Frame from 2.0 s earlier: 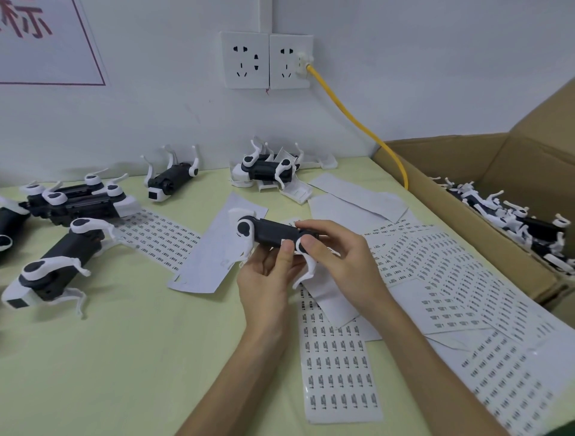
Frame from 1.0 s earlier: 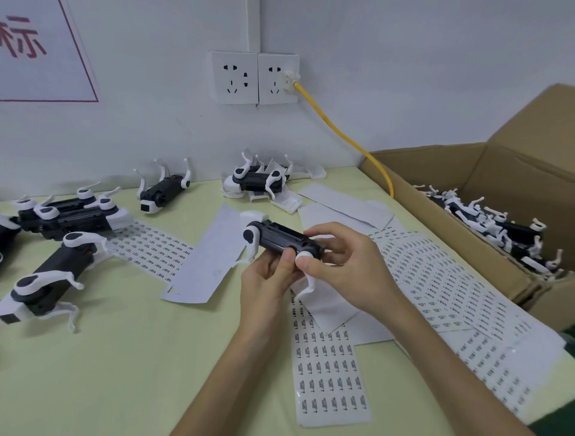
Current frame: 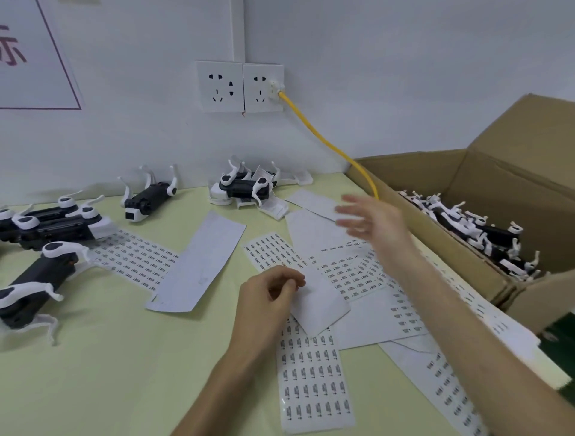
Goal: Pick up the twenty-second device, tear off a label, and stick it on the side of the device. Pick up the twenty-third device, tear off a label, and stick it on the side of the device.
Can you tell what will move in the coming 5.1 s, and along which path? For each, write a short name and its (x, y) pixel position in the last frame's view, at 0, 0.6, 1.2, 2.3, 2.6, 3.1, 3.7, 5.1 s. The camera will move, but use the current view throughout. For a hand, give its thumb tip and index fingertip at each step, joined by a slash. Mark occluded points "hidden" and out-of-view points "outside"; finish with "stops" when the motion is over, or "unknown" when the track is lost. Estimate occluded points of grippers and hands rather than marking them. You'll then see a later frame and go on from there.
black and white robot dog toy: (39, 284) (39, 284) (198, 257) (308, 233) (272, 252) (281, 263) (303, 281) (279, 272)
left hand: (286, 283)/(305, 282) (125, 265)/(73, 238) (210, 262)/(221, 231) (292, 257)/(299, 277) (251, 240)/(289, 239) (277, 259)/(295, 250) (300, 280)/(305, 281) (279, 262)/(295, 260)
right hand: (354, 203)/(342, 197) (290, 280)/(276, 270) (291, 276)/(277, 272) (327, 229)/(326, 226) (283, 274)/(290, 237) (290, 267)/(290, 243) (307, 261)/(307, 256) (296, 272)/(281, 246)

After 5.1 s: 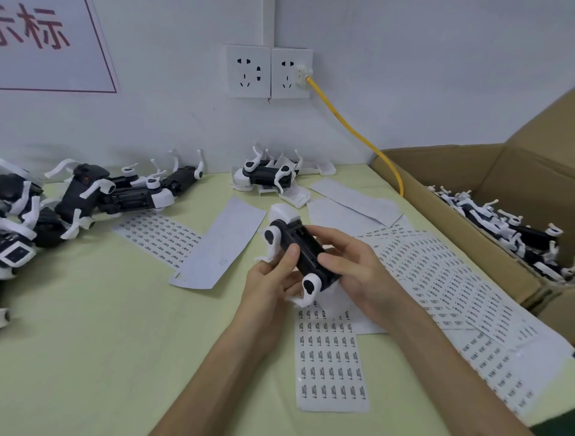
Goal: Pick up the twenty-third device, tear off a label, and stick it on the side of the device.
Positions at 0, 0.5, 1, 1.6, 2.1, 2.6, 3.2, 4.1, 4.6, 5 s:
black and white robot dog toy: (303, 249) (315, 257) (248, 235) (257, 234) (287, 251) (297, 257) (309, 269) (322, 283) (293, 251) (278, 244)
partly used white label sheet: (316, 274) (316, 274) (316, 274) (319, 269) (326, 258) (326, 252) (314, 238) (321, 250) (303, 244) (303, 249)
left hand: (299, 246)/(315, 246) (312, 257)/(320, 257) (225, 218)/(247, 268) (246, 216)/(268, 222) (281, 235)/(306, 232) (286, 240)/(312, 239) (308, 259)/(327, 252) (321, 274)/(331, 277) (294, 240)/(305, 237) (279, 230)/(285, 228)
right hand: (316, 257)/(301, 232) (318, 245)/(317, 246) (320, 266)/(335, 244) (314, 272)/(327, 251) (335, 249)/(332, 220) (327, 242)/(324, 224) (321, 248)/(326, 232) (343, 236)/(341, 241) (353, 229)/(352, 222) (351, 232)/(356, 213)

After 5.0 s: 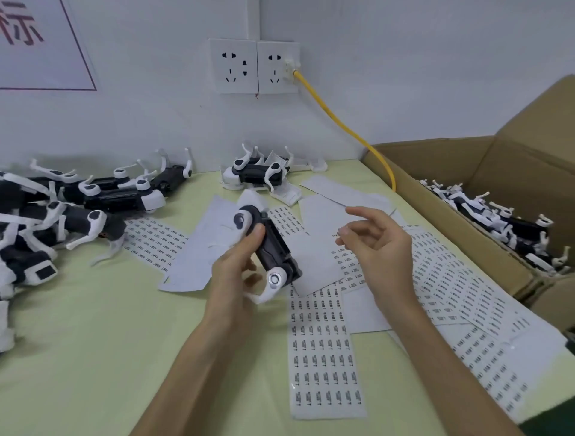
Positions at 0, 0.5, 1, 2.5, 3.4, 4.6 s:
black and white robot dog toy: (268, 245) (303, 273) (311, 269) (261, 232) (266, 231) (266, 231)
left hand: (268, 230)/(274, 227) (305, 260)/(312, 261) (309, 256)/(323, 249) (258, 234)/(269, 234) (264, 231)/(278, 253) (279, 239)/(286, 245)
right hand: (342, 229)/(347, 210) (312, 256)/(318, 210) (317, 240)/(320, 239) (322, 265)/(297, 230) (281, 282)/(270, 246) (286, 284)/(274, 248)

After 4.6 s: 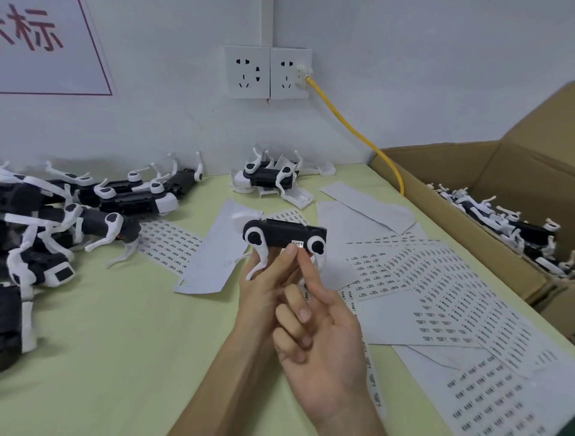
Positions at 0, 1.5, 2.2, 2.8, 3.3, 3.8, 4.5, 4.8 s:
black and white robot dog toy: (283, 234) (282, 238) (276, 245) (275, 245) (276, 246) (276, 244) (279, 233) (275, 236)
left hand: (297, 242)/(301, 248) (295, 250)/(297, 249) (288, 252)/(290, 247) (275, 250)/(287, 245) (285, 250)/(287, 245) (281, 247)/(288, 243) (292, 248)/(294, 240) (285, 247)/(288, 238)
right hand: (307, 286)/(293, 251) (322, 218)/(322, 199) (299, 249)/(287, 241) (290, 253)/(285, 243) (291, 255)/(287, 242) (292, 255)/(286, 243) (301, 244)/(292, 236) (290, 262)/(292, 231)

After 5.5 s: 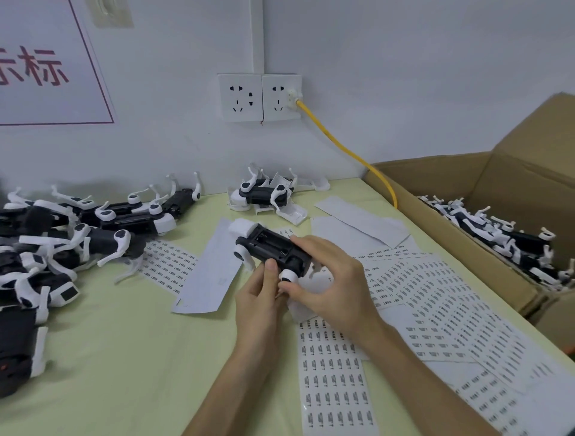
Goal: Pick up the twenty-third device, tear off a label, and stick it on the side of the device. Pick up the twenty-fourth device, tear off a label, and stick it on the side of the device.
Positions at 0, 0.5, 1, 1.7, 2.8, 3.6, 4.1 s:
black and white robot dog toy: (272, 249) (312, 203) (479, 186) hidden hidden hidden hidden
black and white robot dog toy: (106, 242) (106, 242) (106, 242) (106, 242) (273, 230) (305, 250) (266, 261)
left hand: (273, 259)/(292, 257) (332, 308)/(320, 263) (329, 310)/(326, 276) (220, 253)/(221, 232) (258, 234)/(259, 226) (308, 272)/(300, 262) (274, 263)/(286, 253)
right hand: (283, 279)/(293, 236) (336, 208)/(337, 206) (499, 193)/(463, 198) (306, 271)/(296, 273) (323, 247)/(311, 251) (313, 259)/(308, 241) (290, 282)/(287, 250)

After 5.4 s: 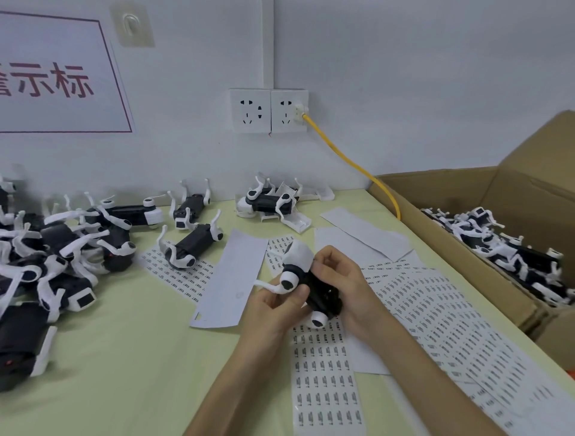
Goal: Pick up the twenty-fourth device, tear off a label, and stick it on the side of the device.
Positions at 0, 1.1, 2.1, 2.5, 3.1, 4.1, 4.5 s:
black and white robot dog toy: (311, 286) (238, 268) (273, 287) (260, 279) (276, 294) (269, 291) (282, 299)
partly used white label sheet: (296, 277) (298, 286) (302, 270) (296, 269) (305, 275) (300, 275) (310, 288)
left hand: (307, 281)/(314, 277) (226, 257)/(251, 261) (292, 281)/(306, 266) (276, 271)/(294, 259) (282, 278)/(303, 267) (277, 272)/(303, 261) (298, 287)/(306, 265)
right hand: (307, 265)/(318, 272) (317, 287)/(309, 263) (310, 286)/(305, 247) (309, 266)/(312, 241) (307, 271)/(304, 253) (306, 268)/(312, 262) (321, 266)/(320, 274)

